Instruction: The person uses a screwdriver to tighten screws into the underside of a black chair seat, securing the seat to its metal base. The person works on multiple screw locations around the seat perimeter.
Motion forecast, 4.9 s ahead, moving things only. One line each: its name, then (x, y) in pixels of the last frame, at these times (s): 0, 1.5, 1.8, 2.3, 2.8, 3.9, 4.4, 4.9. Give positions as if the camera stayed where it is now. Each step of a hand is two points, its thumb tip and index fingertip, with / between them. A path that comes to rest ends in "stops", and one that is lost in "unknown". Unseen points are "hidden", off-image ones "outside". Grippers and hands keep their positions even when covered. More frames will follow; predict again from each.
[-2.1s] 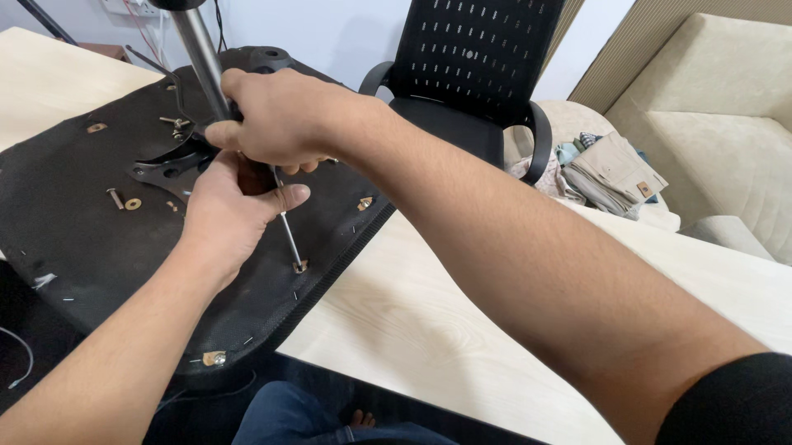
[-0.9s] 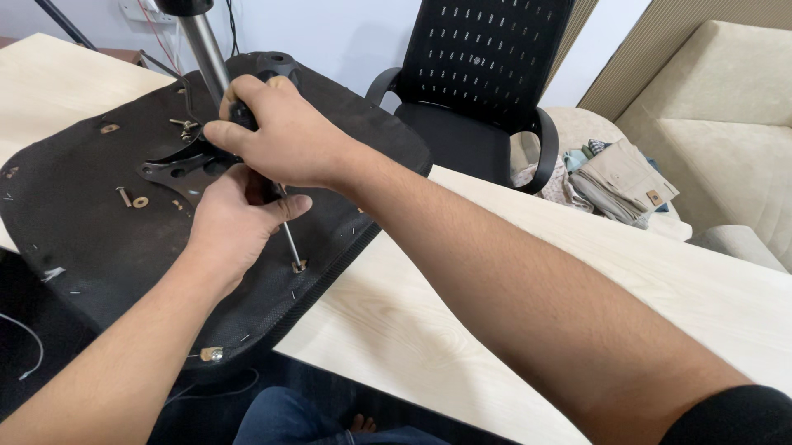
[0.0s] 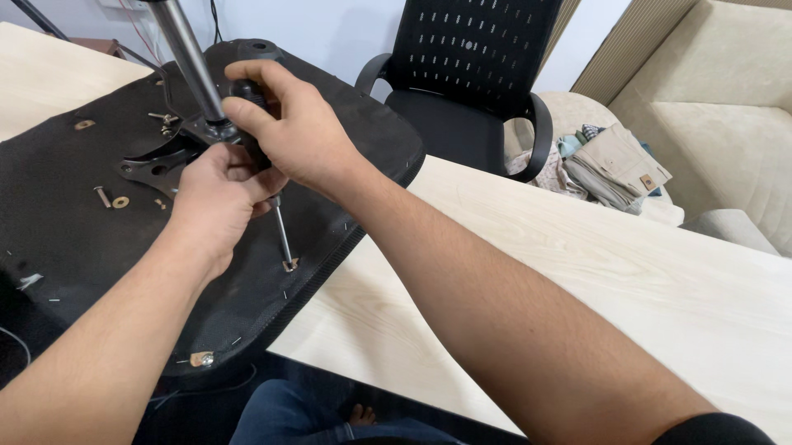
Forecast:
black-handled screwdriver: (264, 171) (285, 175) (288, 179) (285, 181) (367, 184) (344, 264) stops
left hand: (281, 169)/(269, 165) (296, 157)/(305, 154) (304, 169)/(301, 148) (291, 162)/(285, 142) (302, 276)/(302, 259) (292, 251)/(277, 264) (300, 264)/(285, 264) (297, 271)/(282, 270)
right hand: (232, 108)/(232, 76) (278, 103)/(273, 66) (263, 112)/(269, 78) (263, 124)/(274, 85) (369, 102)/(364, 100) (306, 205)/(314, 190) stops

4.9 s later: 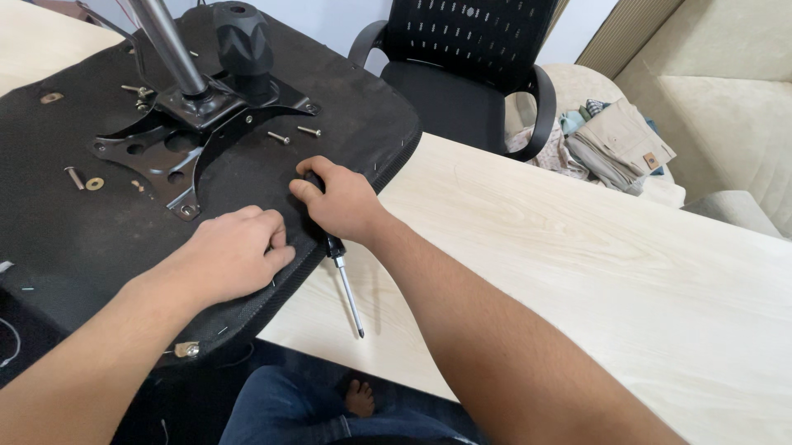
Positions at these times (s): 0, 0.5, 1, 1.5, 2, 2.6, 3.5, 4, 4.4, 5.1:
black-handled screwdriver: (335, 247) (345, 247) (344, 248) (344, 247) (345, 248) (344, 248) (341, 273) (335, 281) (336, 250) (343, 250)
left hand: (287, 254)/(272, 252) (293, 252)/(274, 249) (295, 233)/(273, 252) (283, 251)/(278, 247) (283, 242)/(267, 257) (290, 248)/(273, 245) (195, 184)/(182, 211) (218, 148)/(205, 140) (150, 247)/(71, 230) (95, 241)/outside
right hand: (294, 186)/(304, 172) (302, 185)/(300, 174) (301, 189)/(301, 177) (301, 189)/(302, 178) (302, 189)/(302, 180) (302, 188)/(302, 178) (293, 210)/(295, 199) (285, 220)/(288, 210) (313, 179)/(319, 166) (311, 185)/(318, 175)

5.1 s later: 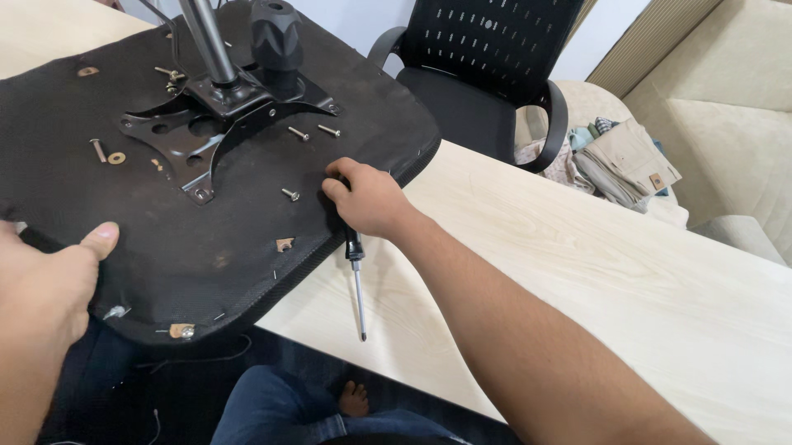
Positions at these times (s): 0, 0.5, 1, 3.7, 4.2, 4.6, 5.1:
black-handled screwdriver: (354, 250) (371, 205) (424, 194) (336, 207) (367, 196) (370, 219) (352, 253)
black chair seat with metal base: (194, 156) (182, 147) (178, 150) (214, 154) (200, 141) (194, 124) (185, 130)
left hand: (105, 226)/(7, 218) (83, 212)/outside (85, 221)/(31, 195) unknown
right hand: (326, 183)/(332, 173) (391, 139)/(384, 141) (425, 142)/(431, 124) (331, 126)/(335, 130) (385, 133)/(396, 112) (391, 159)/(407, 142) (385, 191)/(411, 174)

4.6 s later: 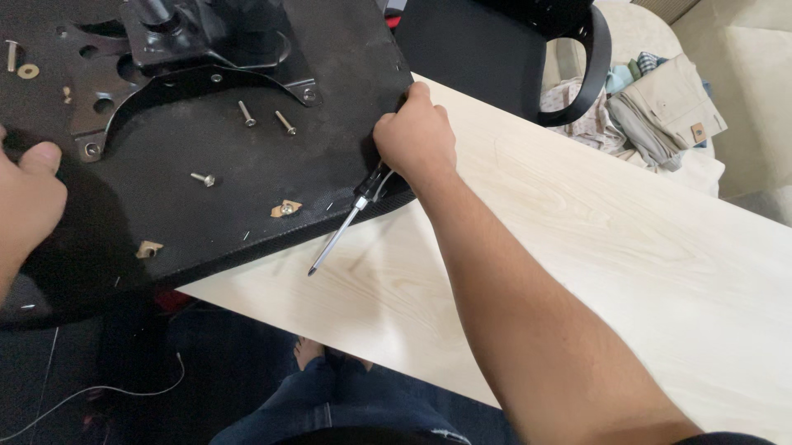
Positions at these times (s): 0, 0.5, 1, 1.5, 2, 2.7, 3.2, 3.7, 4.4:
black-handled screwdriver: (368, 190) (348, 231) (308, 214) (240, 184) (161, 160) (160, 167) (174, 171) (191, 182) (179, 167)
black chair seat with metal base: (142, 87) (144, 80) (132, 101) stops
silver screw: (287, 208) (287, 208) (287, 208) (169, 270) hidden hidden hidden hidden hidden
right hand: (393, 122)/(412, 99) (385, 162)/(415, 140) (371, 156)/(396, 142) (256, 61)/(279, 17) outside outside/(6, 44) unknown

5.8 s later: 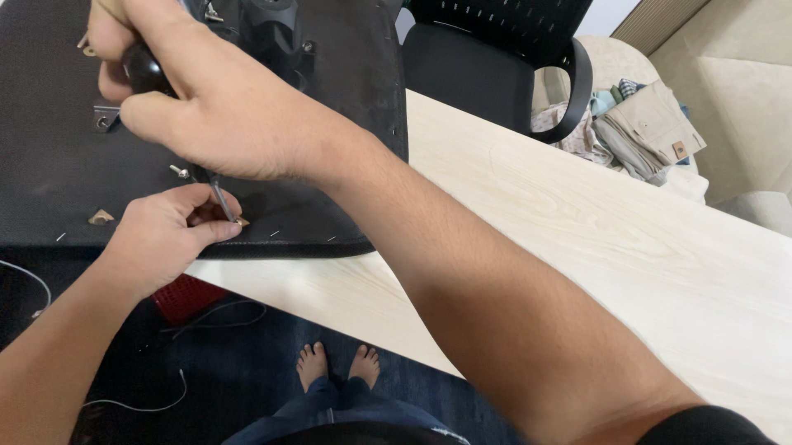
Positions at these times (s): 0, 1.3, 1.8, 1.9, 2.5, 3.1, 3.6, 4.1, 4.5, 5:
black-handled screwdriver: (194, 164) (193, 145) (193, 157) (196, 158) (178, 159) (173, 137) (162, 129) (163, 132) (183, 127) (181, 134)
silver screw: (238, 222) hidden hidden hidden hidden (207, 233) (198, 237) (196, 239) (198, 235) (204, 233)
left hand: (239, 229)/(235, 216) (239, 228)/(231, 221) (239, 228)/(231, 221) (238, 228)/(231, 220) (237, 232)/(228, 231) (221, 197)/(222, 179) (192, 126)/(182, 113) (190, 129)/(180, 104) (218, 195)/(224, 163) (224, 221)/(230, 213)
right hand: (144, 107)/(123, 69) (128, 78)/(105, 28) (127, 100)/(99, 65) (135, 101)/(105, 65) (66, 106)/(36, 38) (81, 43)/outside (78, 46)/outside (81, 55)/(83, 12) (136, 59)/outside (115, 67)/outside

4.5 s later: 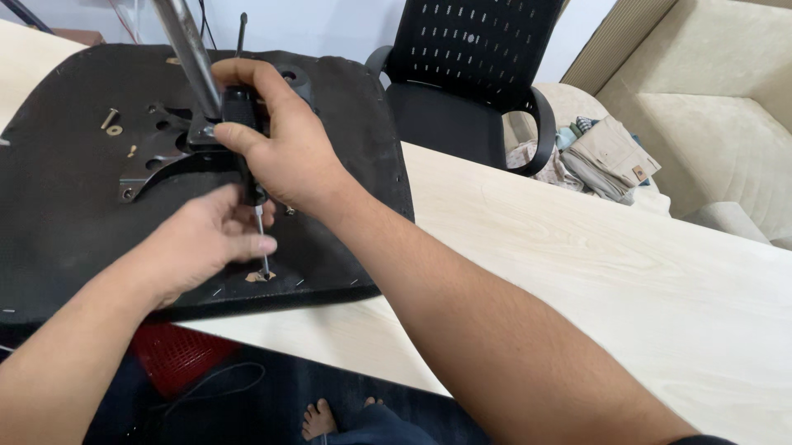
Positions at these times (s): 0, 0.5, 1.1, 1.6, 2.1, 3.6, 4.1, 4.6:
black-handled screwdriver: (251, 183) (246, 190) (246, 184) (232, 201) (231, 190) (249, 191) (243, 194) (242, 193)
left hand: (274, 239)/(273, 212) (275, 263)/(276, 256) (267, 257)/(275, 253) (271, 267)/(268, 260) (274, 272)/(267, 262) (287, 277)/(274, 273) stops
right hand: (216, 132)/(212, 74) (208, 140)/(202, 80) (208, 138)/(206, 79) (176, 152)/(170, 116) (178, 128)/(178, 96) (202, 104)/(198, 89) (196, 110)/(188, 95) (193, 110)/(183, 92)

